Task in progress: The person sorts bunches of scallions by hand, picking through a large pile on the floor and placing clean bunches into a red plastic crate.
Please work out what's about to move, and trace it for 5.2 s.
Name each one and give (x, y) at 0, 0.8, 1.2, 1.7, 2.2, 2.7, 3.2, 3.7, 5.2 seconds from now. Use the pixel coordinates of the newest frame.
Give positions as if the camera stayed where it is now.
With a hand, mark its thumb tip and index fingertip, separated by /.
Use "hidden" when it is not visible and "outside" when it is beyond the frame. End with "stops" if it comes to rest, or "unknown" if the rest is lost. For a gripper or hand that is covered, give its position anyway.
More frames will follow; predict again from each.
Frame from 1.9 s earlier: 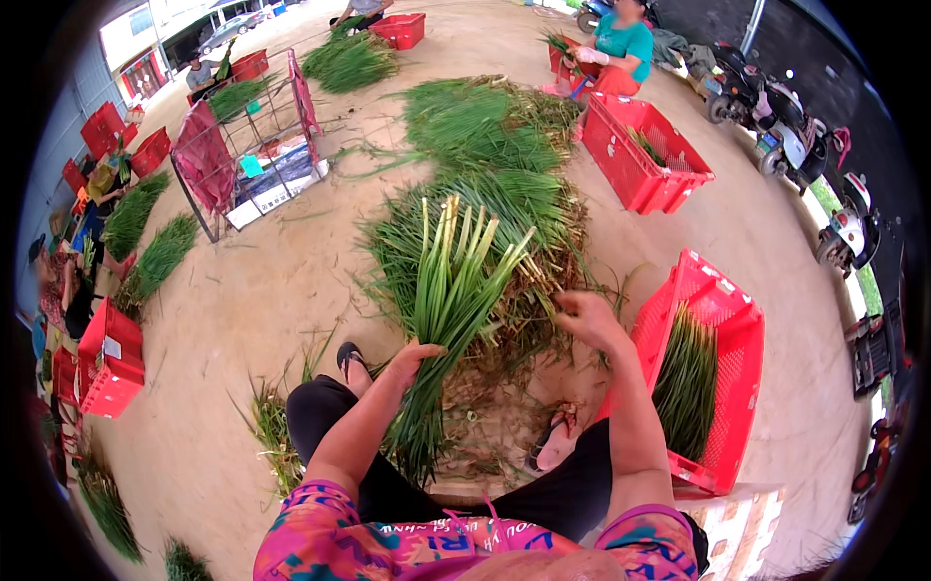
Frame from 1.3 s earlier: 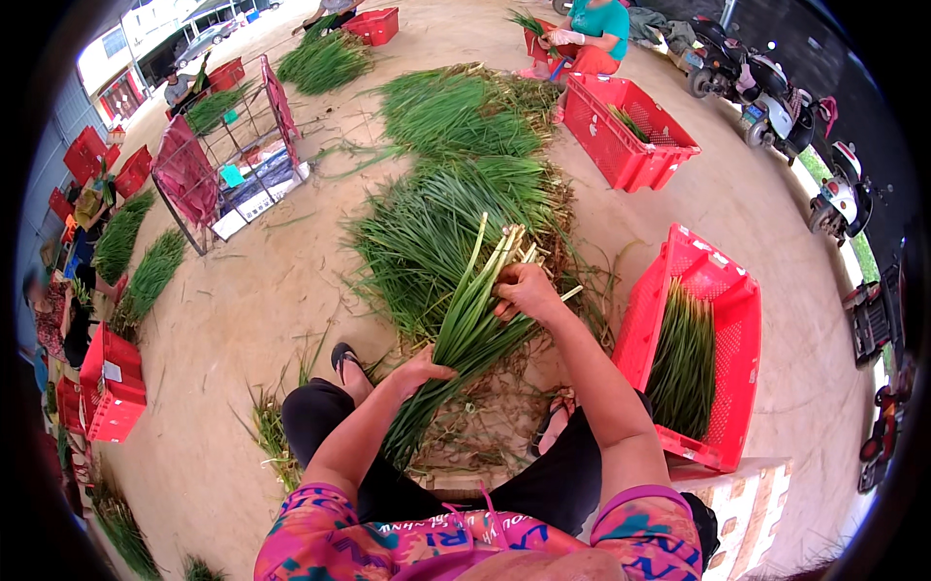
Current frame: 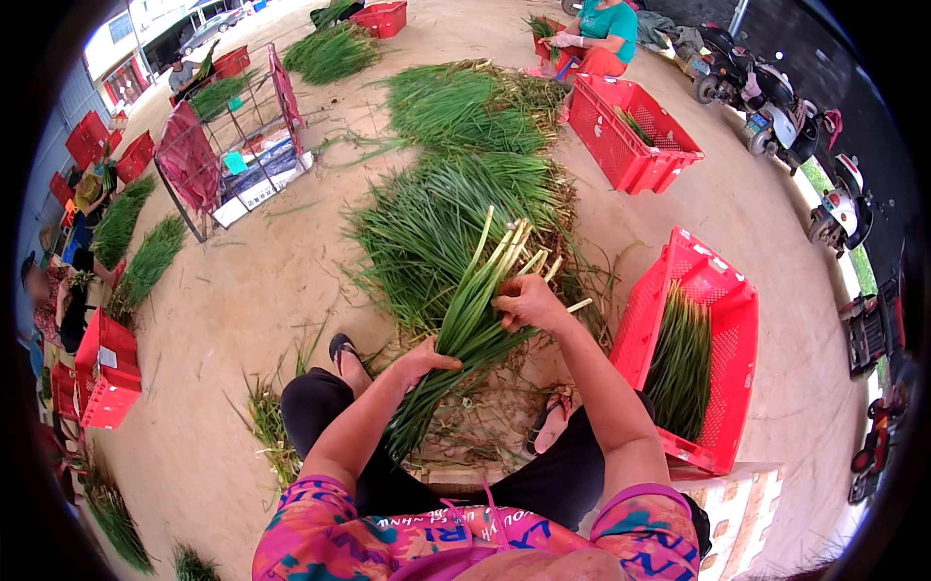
bunch of scallions: (465, 327) (478, 328) (456, 310) (470, 327) (447, 304) (450, 302) (462, 318) (478, 319) (448, 305)
left hand: (459, 364)/(465, 341) (454, 369)/(464, 342) (442, 349)/(447, 331) (447, 362)/(452, 340) (436, 342)/(441, 328) (445, 344)/(450, 319) (457, 359)/(461, 329) (464, 366)/(471, 331) (447, 341)/(448, 314)
right hand: (499, 299)/(499, 297) (640, 238)/(637, 243) (680, 277)/(669, 278) (499, 284)/(502, 279) (546, 314)/(548, 326) (525, 291)/(526, 288) (508, 314)/(504, 310) (509, 399)/(500, 401) (611, 331)/(598, 341)

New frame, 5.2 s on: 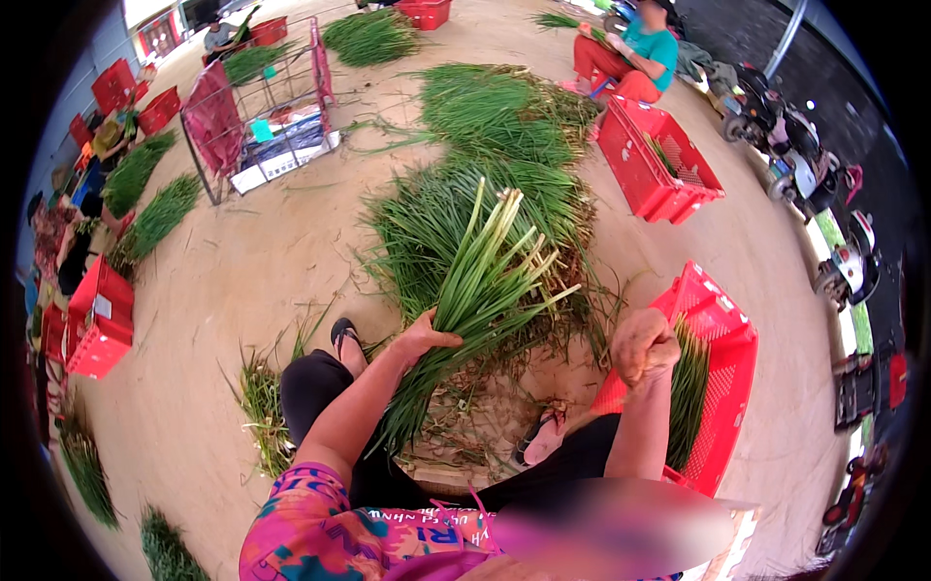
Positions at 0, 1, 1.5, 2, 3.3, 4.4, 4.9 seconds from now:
bunch of scallions: (465, 305) (480, 319) (483, 319) (485, 322) (462, 291) (458, 306) (467, 310)
left hand: (459, 341)/(463, 314) (468, 359)/(478, 326) (467, 360)/(477, 327) (467, 364)/(479, 331) (462, 328)/(458, 284) (456, 341)/(484, 322) (464, 362)/(487, 343)
right hand: (631, 354)/(616, 362) (535, 317)/(531, 316) (529, 301)/(527, 301) (563, 268)/(562, 265) (488, 349)/(490, 333) (465, 313)/(476, 285) (529, 271)/(530, 268)

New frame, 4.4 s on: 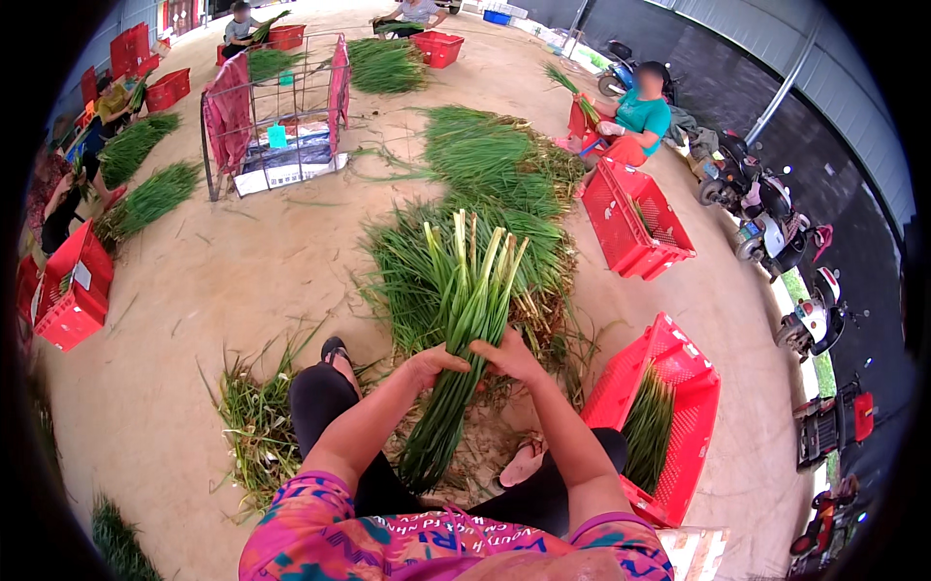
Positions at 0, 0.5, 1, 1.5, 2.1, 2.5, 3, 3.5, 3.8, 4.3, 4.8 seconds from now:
bunch of scallions: (468, 334) (476, 338) (487, 336) (468, 341) (457, 338) (462, 343) (456, 341) (459, 345) (464, 354) stops
left hand: (466, 365)/(488, 351) (471, 384)/(490, 370) (480, 379)/(496, 358) (471, 386)/(485, 361) (461, 380)/(472, 361) (463, 385)/(477, 367) (457, 383)/(471, 367) (451, 386)/(468, 372) (451, 392)/(470, 380) (458, 389)/(472, 373) (474, 387)/(483, 366)
right hand: (477, 340)/(485, 317) (533, 309)/(532, 306) (556, 305)/(555, 302) (525, 308)/(533, 306) (528, 302)/(527, 299) (517, 324)/(516, 319) (514, 309)/(516, 312) (547, 297)/(544, 296) (540, 314)/(531, 305) (562, 304)/(557, 305) (512, 312)/(514, 305)

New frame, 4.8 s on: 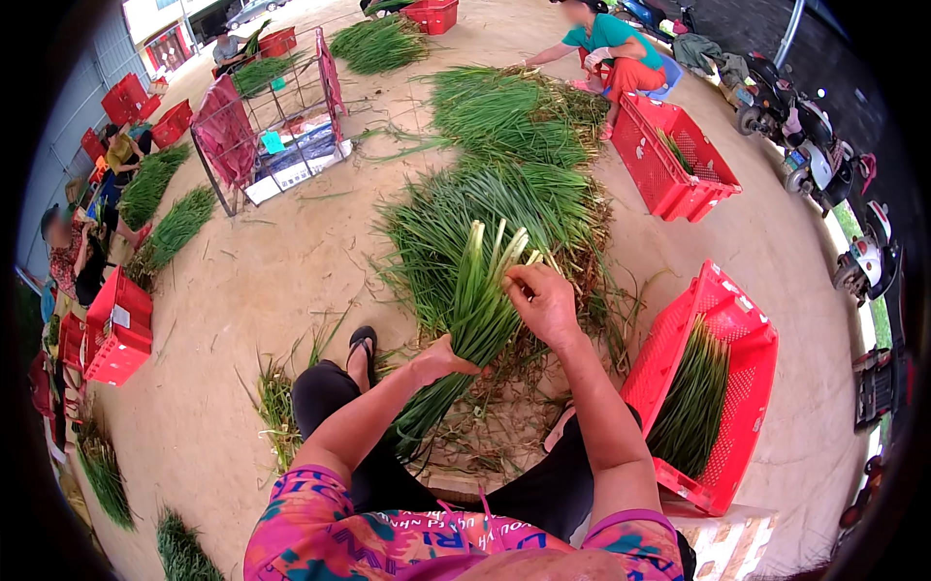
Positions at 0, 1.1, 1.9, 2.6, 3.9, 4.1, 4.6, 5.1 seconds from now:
bunch of scallions: (471, 328) (461, 321) (481, 338) (488, 347) (490, 350) (494, 351) (491, 346) (488, 343)
left hand: (482, 372)/(492, 347) (466, 355)/(475, 340) (480, 379)/(488, 350) (476, 388)/(492, 361) (468, 377)/(486, 363) (468, 380)/(484, 366) (465, 379)/(483, 363) (462, 375)/(482, 355)
right hand: (509, 286)/(511, 278) (667, 263)/(661, 265) (525, 273)/(525, 271) (532, 287)/(529, 284) (561, 306)/(562, 295) (558, 314)/(558, 301) (549, 311)/(546, 305) (604, 265)/(596, 266)

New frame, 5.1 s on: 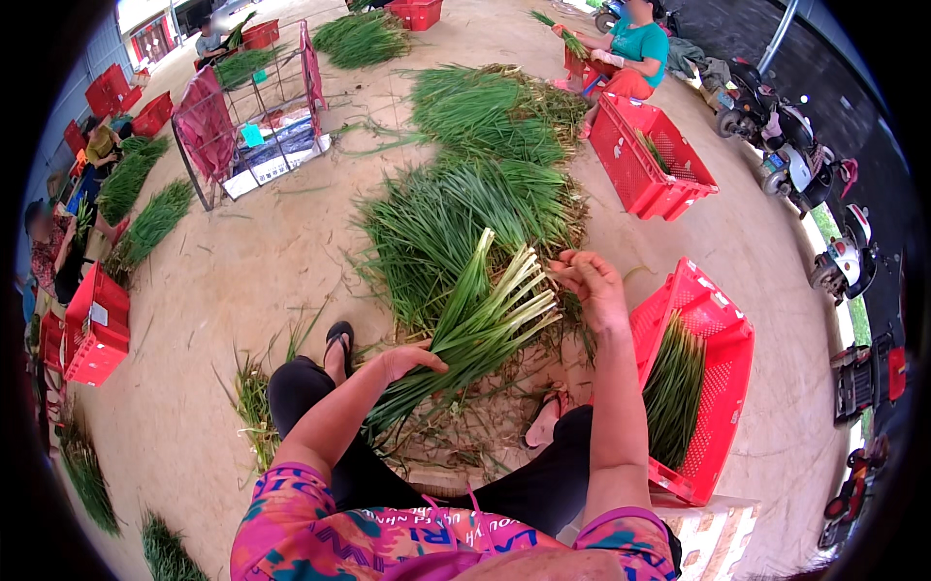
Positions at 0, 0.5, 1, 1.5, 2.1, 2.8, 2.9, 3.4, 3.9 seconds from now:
bunch of scallions: (465, 337) (448, 318) (442, 312) (434, 301) (430, 313) (440, 323) (437, 322) (430, 316) (421, 307)
left hand: (441, 369)/(459, 350) (442, 349)/(457, 334) (446, 347)/(455, 333) (448, 326)/(457, 316) (450, 333)/(452, 319) (448, 349)/(456, 335) (446, 347)/(453, 334) (444, 340)/(449, 332) (432, 320)/(437, 313)
right hand: (580, 259)/(572, 260) (524, 303)/(528, 291) (465, 355)/(464, 353) (482, 362)/(480, 361) (442, 297)/(443, 287) (458, 278)/(469, 274) (456, 291)/(464, 290) (444, 316)/(449, 312) (438, 312)/(441, 309)

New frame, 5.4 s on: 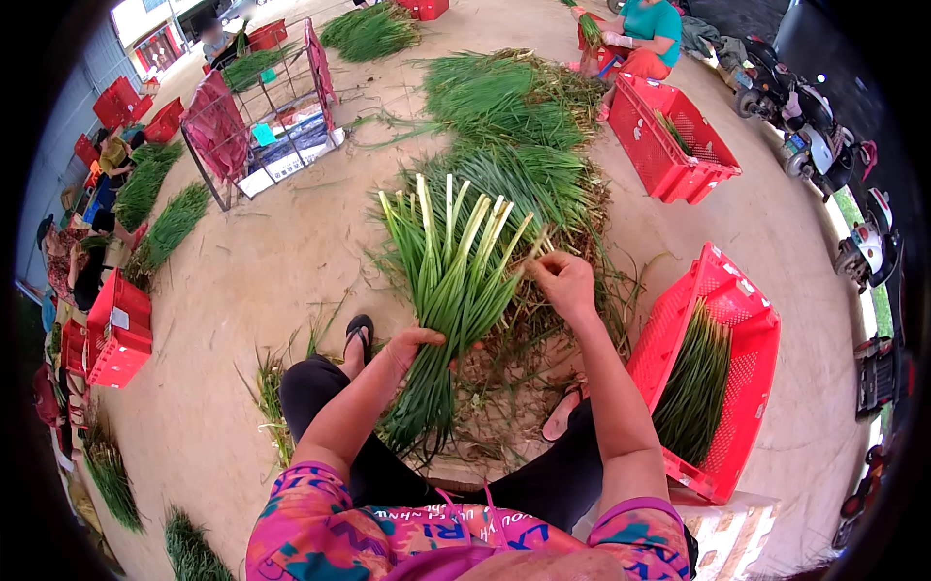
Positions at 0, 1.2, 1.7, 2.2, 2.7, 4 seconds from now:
bunch of scallions: (448, 308) (460, 315) (459, 312) (455, 307) (448, 305) (479, 370)
left hand: (441, 335)/(471, 317) (462, 353)/(483, 327) (454, 343)/(478, 321) (453, 342)/(476, 320) (455, 347)/(466, 320) (482, 408)/(498, 388)
right hand: (529, 266)/(531, 262) (511, 272)/(518, 277) (516, 276)/(523, 284) (541, 254)/(539, 265) (613, 239)/(604, 252) (485, 308)/(476, 293)

